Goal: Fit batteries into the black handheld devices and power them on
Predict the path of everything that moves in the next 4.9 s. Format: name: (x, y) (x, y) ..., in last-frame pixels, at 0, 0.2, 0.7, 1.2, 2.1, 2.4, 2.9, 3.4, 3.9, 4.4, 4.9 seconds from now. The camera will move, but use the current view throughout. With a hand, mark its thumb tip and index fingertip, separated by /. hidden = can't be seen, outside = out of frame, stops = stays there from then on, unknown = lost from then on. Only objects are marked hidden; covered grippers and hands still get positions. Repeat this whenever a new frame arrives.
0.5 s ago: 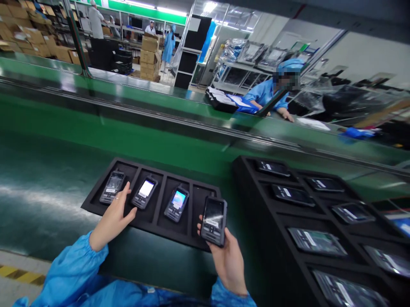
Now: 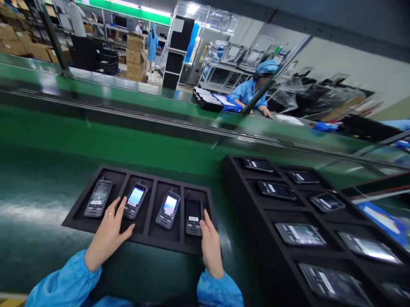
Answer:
black handheld device: (195, 217) (194, 212) (191, 208) (190, 208) stops
left hand: (130, 220)/(126, 197) (127, 219)/(126, 197) (129, 219)/(131, 205) (130, 223)/(136, 208) (132, 220)/(127, 201) (133, 220)/(127, 202) (127, 224)/(141, 206) (129, 226)/(140, 215) stops

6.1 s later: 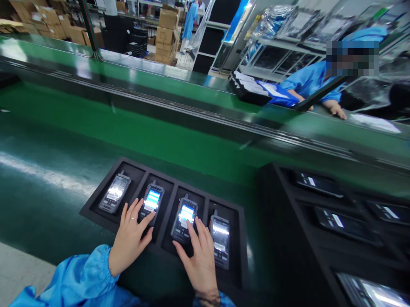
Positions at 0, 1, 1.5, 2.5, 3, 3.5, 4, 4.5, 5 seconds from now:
left hand: (148, 224)/(155, 213) (149, 224)/(154, 216) (149, 224)/(154, 215) (149, 225)/(153, 216) (160, 214)/(156, 194) (160, 211)/(158, 195) (152, 211)/(152, 194) (148, 213)/(150, 198) (146, 214)/(150, 204)
right hand: (176, 241)/(187, 220) (193, 240)/(189, 233) (191, 239)/(187, 233) (189, 238)/(186, 235) (190, 239)/(186, 237) (190, 239)/(187, 235) (190, 239)/(187, 238) (192, 230)/(195, 215) (195, 229)/(197, 215)

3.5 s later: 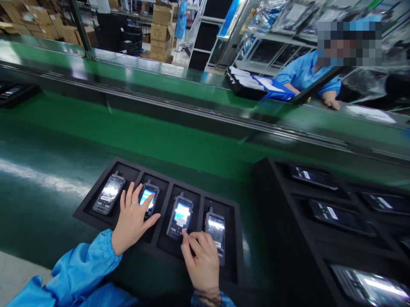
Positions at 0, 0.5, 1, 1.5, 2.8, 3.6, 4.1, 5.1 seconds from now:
left hand: (155, 210)/(153, 194) (147, 210)/(146, 193) (142, 212)/(144, 198) (141, 214)/(144, 204) (140, 221)/(148, 214) (148, 209)/(149, 194) (151, 210)/(152, 193) (141, 210)/(148, 203)
right hand: (185, 236)/(182, 233) (185, 237)/(182, 236) (187, 227)/(189, 212) (190, 226)/(191, 212) (184, 236)/(180, 233) (189, 220)/(186, 208) (191, 223)/(190, 209) (189, 225)/(184, 216)

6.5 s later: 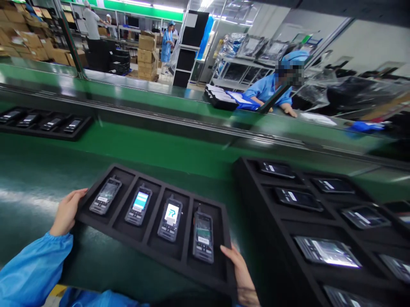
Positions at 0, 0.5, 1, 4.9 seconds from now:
black handheld device: (203, 236) (232, 263) outside hidden
black handheld device: (170, 219) (190, 229) (359, 266) hidden
black four-slot foam tray: (154, 215) (169, 221) (332, 235) hidden
black notched foam tray: (42, 123) (42, 123) hidden (158, 201)
left hand: (84, 191)/(89, 190) (113, 178)/(113, 180) (250, 146)/(248, 148) (114, 185)/(107, 176)
right hand: (226, 242)/(219, 231) (257, 286)/(255, 257) unknown

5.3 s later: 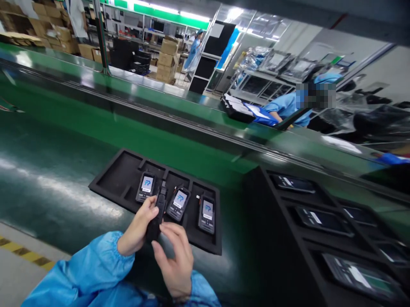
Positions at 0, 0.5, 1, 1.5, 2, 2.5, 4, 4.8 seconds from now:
black handheld device: (157, 215) (161, 207) (157, 210) (159, 212) (162, 214) (164, 213) (122, 177) (122, 177)
black handheld device: (145, 188) (145, 188) (145, 188) (145, 188) (145, 188) (145, 188) (157, 209) (158, 214)
left hand: (159, 208)/(160, 201) (161, 208)/(160, 201) (157, 207)/(154, 196) (161, 225)/(155, 194) (164, 231)/(156, 194) (159, 219)/(153, 188) (161, 200)/(157, 185) (161, 210)/(155, 191)
right hand: (160, 241)/(161, 228) (164, 232)/(160, 223) (160, 230)/(163, 210) (160, 233)/(165, 211) (160, 237)/(166, 212) (165, 234)/(167, 212) (163, 237)/(164, 223) (163, 235)/(161, 221)

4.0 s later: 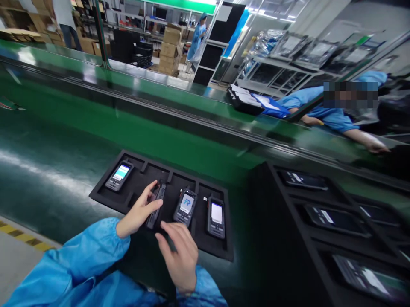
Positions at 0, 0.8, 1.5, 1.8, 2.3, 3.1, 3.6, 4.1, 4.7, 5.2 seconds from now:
black handheld device: (156, 206) (156, 212) (158, 208) (159, 209) (160, 210) (162, 213) (161, 210) stops
left hand: (160, 197)/(156, 181) (159, 207)/(155, 188) (161, 219)/(152, 184) (162, 222)/(155, 187) (161, 225)/(156, 188) (159, 225)/(158, 187) (159, 224)/(158, 187) (161, 225)/(157, 189) (160, 224)/(157, 190) (159, 221)/(157, 188)
right hand: (161, 234)/(162, 221) (161, 232)/(159, 218) (158, 229)/(163, 206) (157, 230)/(164, 206) stops

